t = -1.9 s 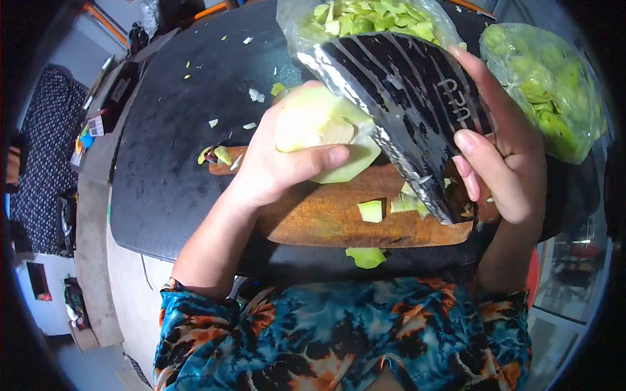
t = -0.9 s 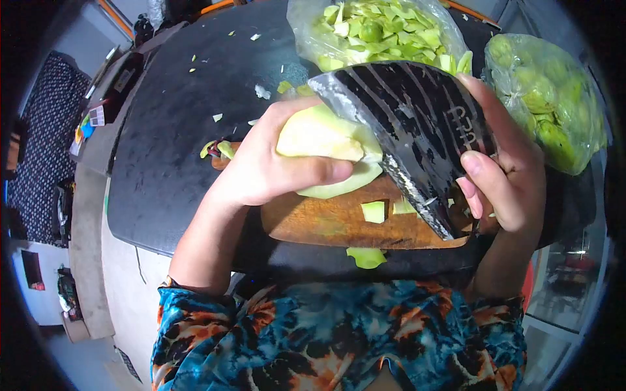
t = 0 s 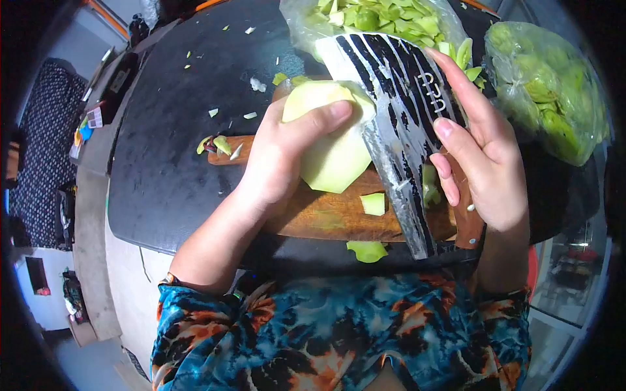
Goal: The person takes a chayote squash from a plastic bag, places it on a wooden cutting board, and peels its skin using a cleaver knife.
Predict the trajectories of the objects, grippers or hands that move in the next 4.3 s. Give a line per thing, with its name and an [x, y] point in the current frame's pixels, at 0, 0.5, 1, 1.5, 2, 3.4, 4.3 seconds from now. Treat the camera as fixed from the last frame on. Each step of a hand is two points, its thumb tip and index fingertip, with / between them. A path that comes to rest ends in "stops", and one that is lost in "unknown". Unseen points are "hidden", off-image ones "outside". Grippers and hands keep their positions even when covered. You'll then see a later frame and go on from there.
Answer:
black striped cleaver with wooden handle: [401, 122] [395, 121] [392, 121] [388, 122] [384, 119] [422, 40] [375, 35]
peeled pale green chayote: [328, 135] [324, 132] [324, 134] [321, 133] [318, 131] [389, 137] [467, 101]
right hand: [444, 125]/[433, 63] [428, 122]/[423, 62] [429, 121]/[420, 61] [422, 126]/[414, 62] [421, 127]/[417, 63] [388, 162]/[377, 101] [445, 115]/[472, 53]

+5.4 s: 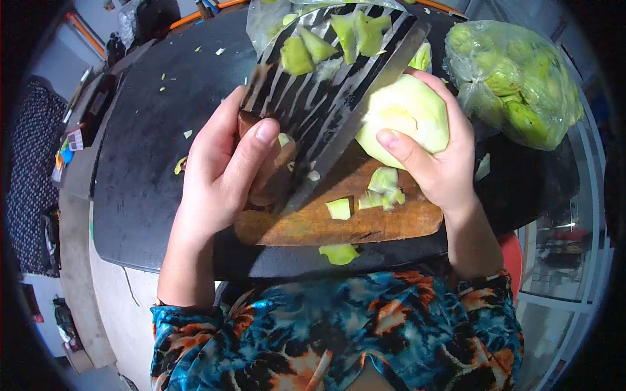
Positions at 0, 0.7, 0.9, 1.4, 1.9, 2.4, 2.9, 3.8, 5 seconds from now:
black striped cleaver with wooden handle: [318, 93] [305, 97] [299, 101] [303, 93] [316, 93] [328, 99] [324, 103] [345, 113] [268, 110]
peeled pale green chayote: [403, 120] [362, 156] [350, 171] [360, 126] [365, 132] [368, 137] [382, 137] [384, 146] [390, 108]
left hand: [270, 119]/[268, 91] [272, 102]/[275, 115] [264, 97]/[269, 110] [266, 110]/[259, 118] [273, 124]/[258, 129] [283, 137]/[264, 127] [290, 97]/[302, 83] [317, 109]/[323, 114] [232, 84]/[243, 93]
right hand: [380, 138]/[402, 76] [360, 192]/[350, 111] [348, 199]/[342, 125] [353, 147]/[349, 113] [350, 150]/[350, 114] [352, 158]/[351, 121] [429, 129]/[363, 94] [411, 106]/[358, 107] [417, 70]/[367, 73]

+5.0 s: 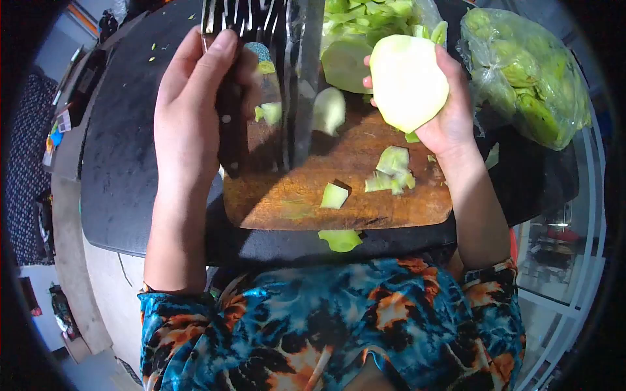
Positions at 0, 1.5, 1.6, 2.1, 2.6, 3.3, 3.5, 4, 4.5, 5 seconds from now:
black striped cleaver with wooden handle: [269, 68] [233, 124] [233, 124] [245, 57] [469, 14] [338, 102] [345, 99] [318, 115] [312, 91] [416, 103]
peeled pale green chayote: [409, 82] [204, 34] [175, 39] [146, 45] [212, 61] [210, 68] [217, 67] [187, 64] [196, 69] [285, 118]
left hand: [226, 36]/[239, 49] [228, 44]/[227, 17] [197, 36]/[192, 12] [89, 76]/[130, 35] [199, 50]/[219, 31] [138, 55]/[192, 20] [138, 55]/[196, 18] [114, 70]/[162, 24] [161, 67]/[198, 32] [284, 108]/[272, 54]
right hand: [444, 44]/[384, 42] outside [238, 25]/[239, 33] [217, 112]/[223, 82] [504, 25]/[484, 49] [394, 143]/[385, 24] [404, 126]/[394, 29] [358, 132]/[345, 100] [367, 113]/[358, 72] [462, 131]/[454, 86]

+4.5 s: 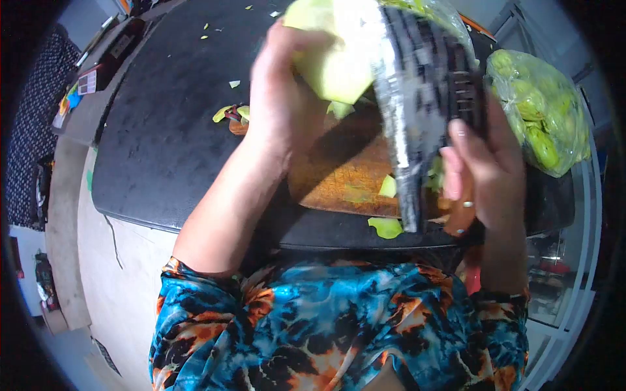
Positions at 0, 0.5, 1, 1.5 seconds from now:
black striped cleaver with wooden handle: [423, 98] [471, 121] [467, 137] [458, 146]
peeled pale green chayote: [328, 51] [370, 114] [385, 104] [391, 94]
left hand: [311, 35]/[326, 22] [371, 106]/[368, 61] [394, 113]/[387, 86] [401, 76]/[394, 63]
right hand: [455, 120]/[447, 94] [498, 143]/[494, 114] [493, 141]/[481, 121] [492, 157]/[481, 126]

